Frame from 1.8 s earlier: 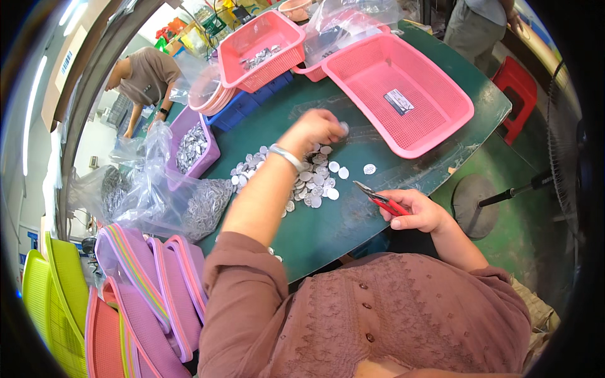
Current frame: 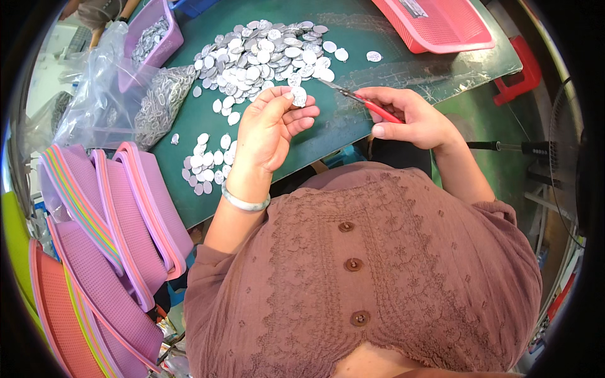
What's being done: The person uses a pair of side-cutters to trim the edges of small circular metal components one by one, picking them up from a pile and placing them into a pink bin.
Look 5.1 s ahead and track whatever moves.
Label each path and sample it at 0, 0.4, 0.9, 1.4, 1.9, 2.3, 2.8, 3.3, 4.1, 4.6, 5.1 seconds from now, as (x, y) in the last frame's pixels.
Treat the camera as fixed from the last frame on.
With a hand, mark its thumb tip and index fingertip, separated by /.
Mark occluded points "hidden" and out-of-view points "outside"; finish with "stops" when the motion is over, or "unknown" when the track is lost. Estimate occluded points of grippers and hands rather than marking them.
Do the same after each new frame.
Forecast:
red-handled side cutters: (367, 104) (352, 109) (352, 112) (348, 112) (358, 96) (357, 93) (358, 93) (358, 91) (358, 92) (354, 104) (352, 105)
small silver metal disc: (299, 96) (296, 102) (297, 108) (298, 108) (292, 105) (282, 116) (274, 124) hidden hidden hidden hidden
small silver metal disc: hidden hidden hidden hidden hidden hidden hidden hidden (281, 93) (296, 98) (299, 101)
left hand: (287, 94)/(294, 90) (296, 100)/(295, 96) (300, 103)/(299, 103) (297, 103)/(299, 101) (270, 102)/(288, 98) (275, 106)/(292, 100) (246, 95)/(308, 92) (255, 123)/(248, 110) (280, 92)/(280, 78) (284, 100)/(289, 91) (285, 104)/(292, 92)
right hand: (375, 132)/(357, 96) (358, 140)/(343, 110) (357, 140)/(343, 115) (356, 139)/(340, 111) (362, 119)/(349, 98) (364, 120)/(350, 97) (365, 118)/(351, 96) (366, 118)/(351, 98) (369, 120)/(350, 96) (361, 135)/(347, 99) (359, 136)/(345, 101)

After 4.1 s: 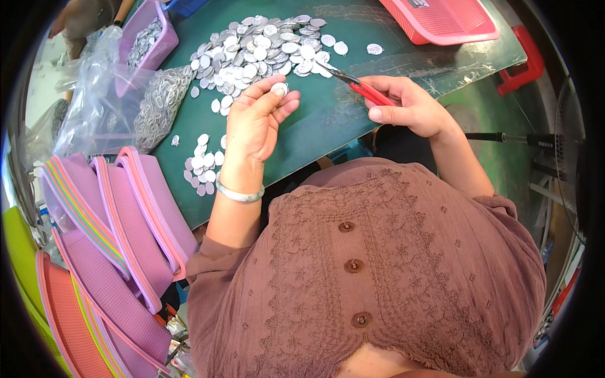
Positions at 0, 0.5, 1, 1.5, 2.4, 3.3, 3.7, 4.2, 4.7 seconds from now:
red-handled side cutters: (359, 87) (355, 99) (354, 100) (356, 98) (361, 90) (365, 79) (364, 82) (355, 99) (354, 104)
small silver metal disc: (280, 90) (295, 95) (299, 98) (275, 112) hidden hidden hidden hidden hidden
small silver metal disc: hidden hidden hidden hidden hidden (280, 77) (289, 78) (300, 87) (299, 91)
left hand: (278, 89)/(279, 75) (283, 97)/(288, 88) (284, 102)/(292, 89) (234, 93)/(295, 80) (270, 125)/(262, 113) (278, 78)/(272, 58) (286, 81)/(283, 63) (308, 88)/(302, 74) (309, 94)/(304, 80)
right hand: (371, 116)/(352, 91) (363, 131)/(348, 94) (362, 132)/(346, 96) (362, 126)/(348, 95) (366, 119)/(353, 90) (377, 108)/(355, 83) (377, 112)/(355, 86) (363, 130)/(348, 95) (361, 133)/(345, 102)

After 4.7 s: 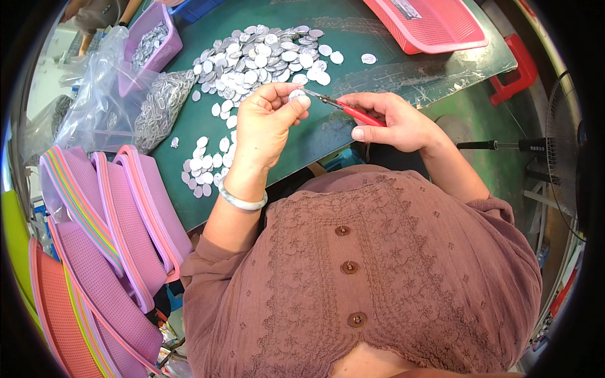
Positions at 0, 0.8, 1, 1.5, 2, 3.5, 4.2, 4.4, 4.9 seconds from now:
red-handled side cutters: (348, 110) (346, 109) (345, 105) (352, 91) stops
small silver metal disc: (300, 79) (300, 79) (300, 79) hidden hidden hidden (299, 90) stops
left hand: (306, 100)/(302, 87) (307, 101)/(302, 91) (301, 98)/(299, 89) (266, 94)/(284, 87) (262, 96)/(279, 88) (279, 105)/(280, 92) (297, 95)/(290, 87) (303, 96)/(296, 95) (279, 87)/(291, 89)
right hand: (355, 136)/(339, 109) (354, 137)/(339, 115) (354, 129)/(339, 109) (360, 111)/(345, 96) (362, 112)/(349, 103) (364, 113)/(347, 98) stops

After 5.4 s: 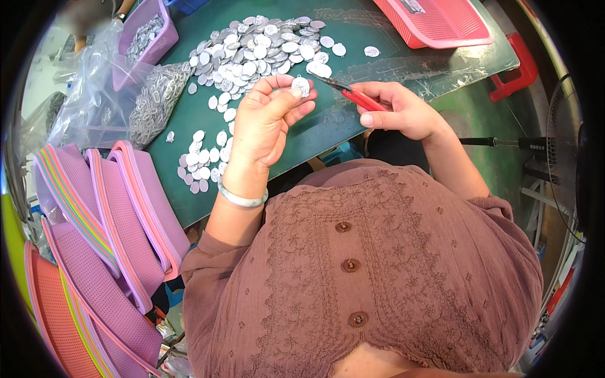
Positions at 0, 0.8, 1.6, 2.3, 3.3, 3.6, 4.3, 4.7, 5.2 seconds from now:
red-handled side cutters: (352, 94) (347, 103) (348, 103) (352, 92) (349, 92) (353, 95) (321, 108) (323, 106) (324, 103)
small silver metal disc: (301, 87) (300, 94) (301, 97) (269, 105) (241, 134) stops
small silver metal disc: hidden hidden hidden hidden hidden (231, 114) (231, 114) (252, 117) (266, 113)
left hand: (294, 88)/(292, 81) (300, 93)/(292, 83) (305, 95)/(295, 85) (225, 82)/(283, 71) (244, 117)/(239, 102) (207, 129)/(208, 114) (227, 124)/(225, 115) (245, 124)/(243, 115) (261, 115)/(251, 121)
right hand: (362, 121)/(344, 99) (357, 131)/(341, 106) (357, 131)/(341, 111) (363, 113)/(345, 98) (363, 118)/(345, 99) (366, 125)/(348, 101) (329, 138)/(320, 105) (330, 138)/(321, 105) (331, 132)/(321, 103)

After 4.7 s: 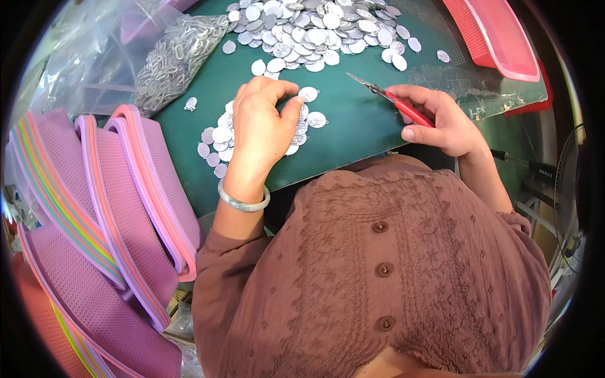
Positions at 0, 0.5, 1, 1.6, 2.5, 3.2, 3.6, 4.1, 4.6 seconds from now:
red-handled side cutters: (397, 101) (399, 97) (401, 92) (403, 93) (402, 91) (401, 89) (400, 90) (390, 96) (383, 98)
small silver metal disc: (307, 94) (323, 93) (323, 93) (321, 92) (323, 101) (323, 107) (323, 107) hidden hidden
small silver metal disc: (276, 65) (276, 65) (276, 65) (276, 65) (276, 65) (276, 65) (303, 67) (319, 73) (328, 74)
left hand: (295, 100)/(293, 89) (317, 94)/(302, 99) (295, 103)/(288, 97) (325, 94)/(310, 97) (328, 116)/(325, 110) (274, 62)/(272, 64) (297, 71)/(296, 60) (317, 74)/(315, 68) (321, 73)/(322, 70)
right hand: (405, 138)/(389, 98) (407, 133)/(389, 96) (414, 129)/(391, 94) (415, 128)/(392, 94) unknown

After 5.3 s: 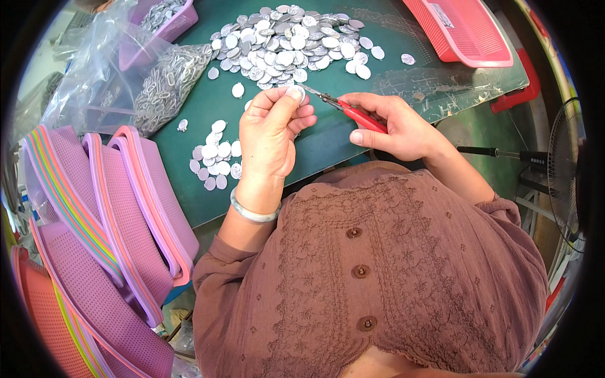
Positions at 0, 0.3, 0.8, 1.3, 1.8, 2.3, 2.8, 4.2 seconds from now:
red-handled side cutters: (348, 109) (348, 108) (349, 108) (348, 110) (348, 111) (349, 101) (346, 109) (351, 95)
left hand: (292, 91)/(294, 91) (293, 92)/(294, 91) (296, 91)/(300, 87) (296, 92)/(300, 91) (298, 95)/(301, 91) (288, 93)/(295, 86) (291, 95)/(297, 88) (273, 94)/(290, 85)

